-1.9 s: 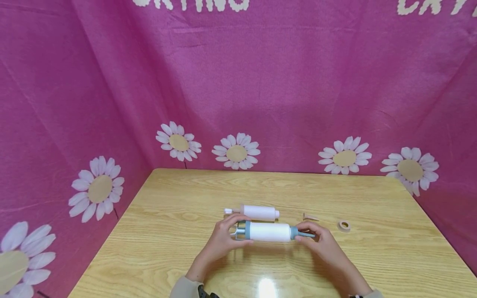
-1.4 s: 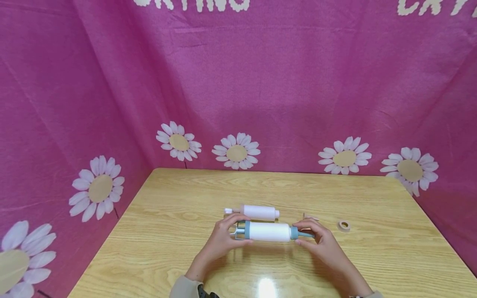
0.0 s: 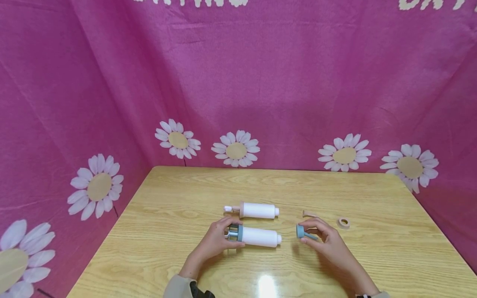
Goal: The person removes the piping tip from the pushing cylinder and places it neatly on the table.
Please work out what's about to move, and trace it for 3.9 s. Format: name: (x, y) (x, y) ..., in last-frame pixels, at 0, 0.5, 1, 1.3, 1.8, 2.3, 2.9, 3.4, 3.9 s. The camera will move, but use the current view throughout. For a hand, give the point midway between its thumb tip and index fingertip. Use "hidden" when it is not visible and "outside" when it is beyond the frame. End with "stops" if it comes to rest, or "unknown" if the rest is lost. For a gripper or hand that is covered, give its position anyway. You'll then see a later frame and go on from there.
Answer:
blue screw ring: (300, 232) (300, 232) (300, 231) (295, 231) (284, 231) (279, 231) (277, 231) (277, 232) (279, 236)
blue piping tip: (309, 236) (309, 236) (309, 235) (304, 236) (293, 235) (288, 235) stops
left hand: (247, 230) (245, 232) (247, 224) (256, 224) (271, 226) (278, 228) stops
right hand: (301, 228) (300, 228) (300, 228) (295, 229) (285, 228) (281, 228) (291, 226) (292, 232) (290, 232)

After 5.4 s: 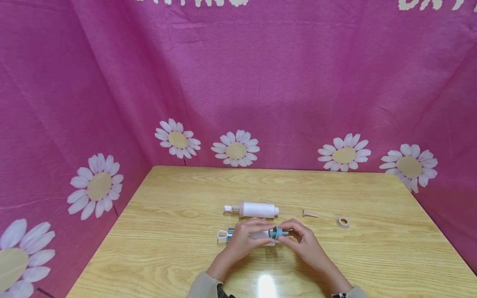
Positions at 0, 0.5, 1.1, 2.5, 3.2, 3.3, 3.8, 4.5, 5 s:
blue screw ring: (278, 233) (281, 233) (289, 232) (331, 238) (351, 242) (352, 242) (355, 242) (359, 244) (359, 246)
blue piping tip: (273, 233) (272, 233) (268, 230) (299, 234) (314, 239) (315, 239) (319, 240) (323, 242) (325, 244)
left hand: (276, 230) (273, 230) (269, 228) (298, 232) (313, 236) (315, 237) (318, 238) (320, 240) (322, 241)
right hand: (279, 229) (282, 230) (290, 229) (330, 234) (349, 239) (351, 239) stops

